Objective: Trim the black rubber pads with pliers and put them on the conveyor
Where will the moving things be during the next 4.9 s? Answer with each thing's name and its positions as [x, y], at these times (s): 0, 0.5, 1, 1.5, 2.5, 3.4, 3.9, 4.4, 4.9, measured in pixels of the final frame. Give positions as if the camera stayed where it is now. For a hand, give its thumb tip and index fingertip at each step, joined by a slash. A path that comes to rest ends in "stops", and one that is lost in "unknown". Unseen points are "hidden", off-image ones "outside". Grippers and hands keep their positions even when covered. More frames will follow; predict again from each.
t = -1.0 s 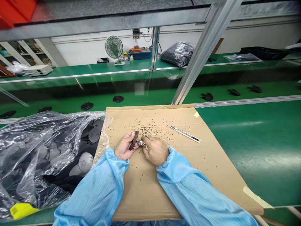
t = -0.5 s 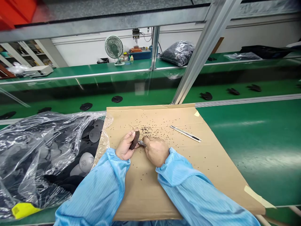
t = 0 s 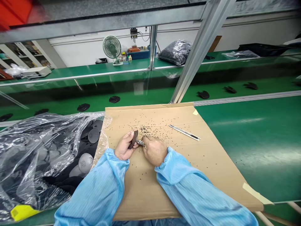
metal pliers: [141, 144] [141, 144] [142, 143] [143, 141] [150, 136] [151, 136] [133, 125] [117, 115] [150, 132]
black rubber pad stack: [134, 139] [135, 140] [131, 138] [128, 139] [134, 143] [140, 133] [140, 134] stops
black oval rubber pad: hidden hidden hidden hidden hidden hidden hidden [107, 116] [136, 132]
right hand: [144, 145]/[144, 143] [147, 144]/[145, 144] [145, 145]/[143, 142] [146, 144]/[144, 140] [151, 139]/[152, 137] [143, 133]/[142, 130] [93, 137]/[84, 136] [108, 118]/[110, 116] [143, 132]/[145, 131]

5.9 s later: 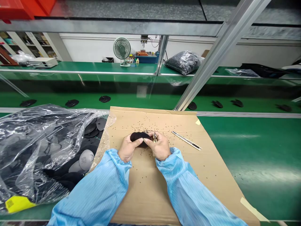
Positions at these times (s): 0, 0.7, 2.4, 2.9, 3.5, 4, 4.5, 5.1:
metal pliers: [155, 137] [151, 144] [164, 96] [162, 95] [161, 94] [163, 119] [154, 149] [157, 137]
black rubber pad stack: [140, 139] [140, 139] [125, 103] stops
black rubber pad stack: [192, 106] [192, 106] hidden hidden hidden [152, 111] [141, 136] [137, 135]
left hand: [143, 139]/[143, 135] [141, 134]/[142, 134] [141, 131]/[141, 131] [140, 132]/[141, 132] [140, 131]/[141, 132] [139, 132]/[137, 129] [141, 135]/[141, 133] [139, 133]/[138, 129]
right hand: [145, 138]/[147, 137] [144, 142]/[142, 140] [160, 101]/[164, 100] unknown

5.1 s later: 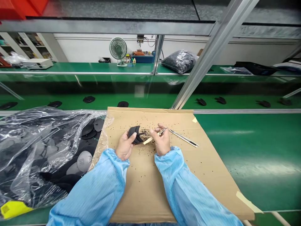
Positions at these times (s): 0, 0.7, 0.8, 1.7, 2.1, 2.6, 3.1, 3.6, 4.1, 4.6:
metal pliers: [154, 136] [148, 135] [148, 135] [147, 137] [148, 137] [152, 135] [151, 137] [143, 140] [142, 141] [146, 138]
left hand: [137, 132]/[135, 129] [133, 132]/[129, 130] [134, 132]/[130, 131] [136, 135]/[132, 133] [137, 136]/[132, 134] [138, 134]/[136, 129] [139, 136]/[137, 130] [137, 139]/[139, 131] [135, 140]/[139, 132] [136, 136]/[135, 132]
right hand: [151, 130]/[158, 125] [145, 137]/[148, 125] [146, 137]/[148, 124] [145, 139]/[143, 132] [147, 140]/[143, 134] [148, 136]/[146, 130] [148, 137]/[146, 135] [146, 143]/[143, 136] [148, 142]/[145, 141] [147, 141]/[144, 137]

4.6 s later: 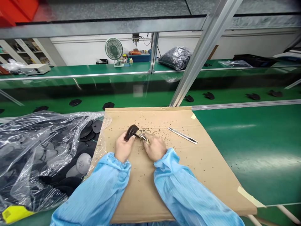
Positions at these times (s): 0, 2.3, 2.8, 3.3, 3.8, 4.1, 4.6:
metal pliers: [144, 137] [158, 130] [149, 136] [149, 140] stops
black rubber pad stack: [132, 132] [125, 134] [139, 138] [140, 143] [141, 144] [140, 143] [142, 140]
black oval rubber pad: hidden [149, 129] [137, 136] [137, 140] [138, 141] [138, 141] [140, 137]
left hand: [134, 136]/[133, 132] [133, 131]/[130, 128] [140, 137]/[137, 132] [141, 141]/[138, 134] [144, 145]/[141, 135] [143, 142]/[140, 133] [142, 138]/[140, 134]
right hand: [145, 140]/[143, 137] [152, 130]/[155, 130] [143, 137]/[144, 134] [139, 142]/[146, 142] [139, 142]/[143, 139] [139, 141]/[143, 139] [142, 139]/[143, 139]

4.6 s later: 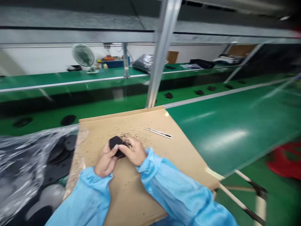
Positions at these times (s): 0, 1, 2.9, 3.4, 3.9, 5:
metal pliers: [128, 144] [125, 149] hidden hidden hidden [120, 140]
black rubber pad stack: [118, 147] [115, 146] hidden hidden [95, 113] [95, 113]
black rubber pad stack: hidden hidden hidden hidden [120, 132] [112, 140]

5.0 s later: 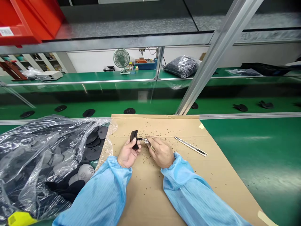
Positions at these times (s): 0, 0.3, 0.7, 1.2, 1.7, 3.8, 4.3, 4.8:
metal pliers: [147, 143] [148, 143] [151, 142] [148, 146] [143, 149] hidden hidden [137, 130]
black rubber pad stack: [135, 139] [134, 138] [136, 136] [134, 139] [135, 144] hidden hidden [137, 146]
black oval rubber pad: hidden hidden hidden hidden hidden hidden [95, 131] [126, 129]
right hand: [150, 145]/[145, 138] [148, 145]/[145, 138] [149, 145]/[147, 138] [146, 149]/[144, 140] [144, 151]/[141, 143] [102, 133]/[99, 132] [99, 133]/[99, 133] [131, 129]/[128, 121]

